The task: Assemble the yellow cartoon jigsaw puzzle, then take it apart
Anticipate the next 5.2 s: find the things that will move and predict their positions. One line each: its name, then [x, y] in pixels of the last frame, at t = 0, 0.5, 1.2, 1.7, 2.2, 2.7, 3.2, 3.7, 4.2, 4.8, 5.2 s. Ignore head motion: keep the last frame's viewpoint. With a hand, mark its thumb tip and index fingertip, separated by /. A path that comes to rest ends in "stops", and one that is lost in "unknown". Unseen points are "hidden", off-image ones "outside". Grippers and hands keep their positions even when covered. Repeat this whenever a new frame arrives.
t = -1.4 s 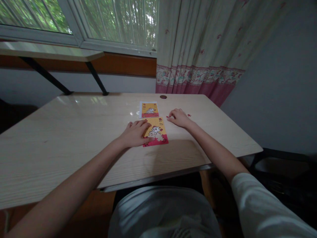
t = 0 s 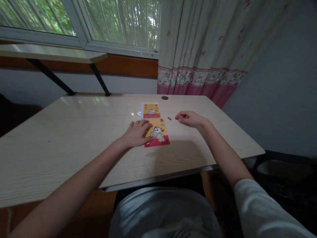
small red jigsaw piece: [177, 118] [158, 129] [157, 128] [158, 130] [163, 139] [164, 138] [163, 139] hidden hidden [164, 139] [163, 140]
left hand: [155, 137]/[152, 127] [158, 131]/[157, 131] [155, 128]/[154, 130] [155, 132]/[156, 134] [152, 137]/[157, 140] [153, 139]/[159, 142] [153, 139]/[159, 141] [153, 139]/[158, 142] [152, 139]/[157, 143] stops
right hand: [180, 121]/[176, 119] [159, 131]/[161, 125] [161, 128]/[158, 124] [162, 132]/[160, 129] [165, 141]/[164, 139] [166, 140]/[165, 138] [165, 141]/[163, 140] [165, 139]/[164, 139] [167, 135]/[164, 137] [165, 142]/[163, 140] [164, 141]/[163, 141]

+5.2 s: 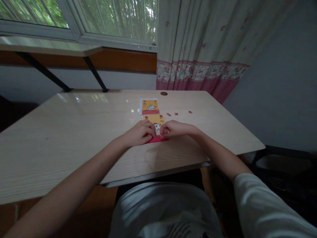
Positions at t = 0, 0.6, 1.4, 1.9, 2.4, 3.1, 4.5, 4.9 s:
small red jigsaw piece: [162, 136] hidden hidden [161, 135] [156, 128] [157, 126] [157, 127] [161, 136]
left hand: [152, 136]/[155, 140] [152, 135]/[155, 140] [152, 136]/[156, 140] [151, 136]/[155, 141] [155, 129]/[156, 130] [155, 126]/[155, 127] [154, 127]/[154, 130] [153, 136]/[158, 138]
right hand: [163, 137]/[163, 137] [163, 140]/[163, 138] [164, 139]/[162, 139] [163, 135]/[161, 136] [160, 133]/[155, 126] [156, 131]/[159, 123] [161, 127]/[161, 127] [166, 137]/[166, 137]

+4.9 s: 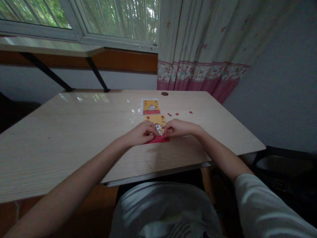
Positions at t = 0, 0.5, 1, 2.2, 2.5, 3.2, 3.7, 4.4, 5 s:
small red jigsaw piece: [191, 112] [191, 112] [191, 112] [191, 112] [191, 112] [191, 112] [191, 114] [180, 113] [156, 122]
left hand: [154, 136]/[159, 138] [154, 137]/[160, 140] [155, 138]/[161, 140] [151, 136]/[150, 122] [151, 136]/[150, 121] [151, 136]/[150, 122] [151, 136]/[150, 122] [151, 135]/[150, 121] [156, 127]/[156, 127]
right hand: [167, 137]/[167, 137] [168, 134]/[167, 135] [168, 134]/[167, 135] [188, 111]/[186, 111] [180, 115]/[177, 115] [195, 109]/[193, 110] [191, 114]/[191, 114] [180, 113]/[179, 112] [157, 125]/[158, 123]

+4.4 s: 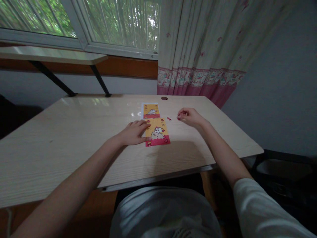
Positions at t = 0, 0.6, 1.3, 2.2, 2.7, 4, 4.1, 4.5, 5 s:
small red jigsaw piece: [179, 118] [156, 127] [156, 125] [159, 135] [163, 131] [157, 130] [156, 129] [156, 130] [161, 138]
left hand: [151, 139]/[150, 125] [156, 131]/[156, 131] [154, 125]/[154, 128] [147, 125]/[148, 127] [149, 128]/[151, 129] [156, 132]/[156, 133] [156, 130]/[155, 131] [155, 130]/[155, 132] [154, 137]/[157, 139]
right hand: [179, 117]/[178, 117] [157, 129]/[158, 127] [159, 125]/[159, 124] [159, 136]/[157, 137] [166, 133]/[164, 135] [159, 130]/[160, 129] [158, 130]/[159, 130] [160, 132]/[159, 128] [165, 138]/[163, 136]

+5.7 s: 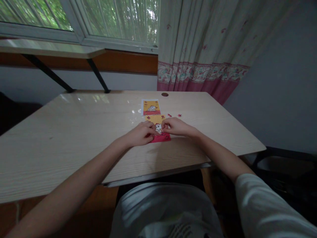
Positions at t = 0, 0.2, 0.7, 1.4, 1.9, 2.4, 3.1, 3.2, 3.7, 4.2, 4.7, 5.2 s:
small red jigsaw piece: [179, 115] [179, 115] [179, 115] [179, 115] [179, 116] [169, 119] [155, 126] [155, 125] [154, 123] stops
left hand: [153, 136]/[160, 137] [153, 136]/[160, 137] [149, 130]/[153, 129] [147, 127]/[149, 126] [147, 127]/[150, 126] [149, 128]/[152, 127] [155, 130]/[155, 133] [155, 130]/[155, 132] [154, 126]/[154, 128] [153, 125]/[153, 128] [153, 125]/[154, 122] [154, 124]/[154, 121]
right hand: [164, 131]/[163, 130] [163, 131]/[163, 130] [162, 135]/[163, 131] [181, 112]/[180, 113] [179, 118]/[180, 117] [170, 119]/[169, 117] [157, 126]/[156, 124] [158, 126]/[155, 124] [158, 126]/[155, 122] stops

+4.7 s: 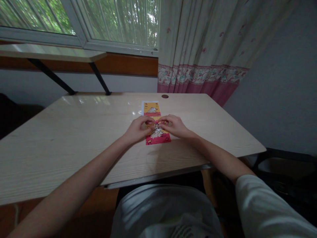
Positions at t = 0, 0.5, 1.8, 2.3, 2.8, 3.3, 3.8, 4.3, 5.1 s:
small red jigsaw piece: [157, 123] [155, 124] [154, 127] [156, 127] [156, 124] [154, 135] stops
left hand: [153, 127]/[154, 123] [154, 126]/[154, 123] [155, 126]/[152, 121] [157, 127]/[153, 121] [156, 127]/[153, 123] [150, 132]/[150, 123] stops
right hand: [160, 125]/[158, 122] [159, 127]/[157, 123] [156, 130]/[156, 128] [156, 130]/[155, 126] [158, 126]/[157, 122] [156, 136]/[154, 133] [156, 137]/[154, 134] stops

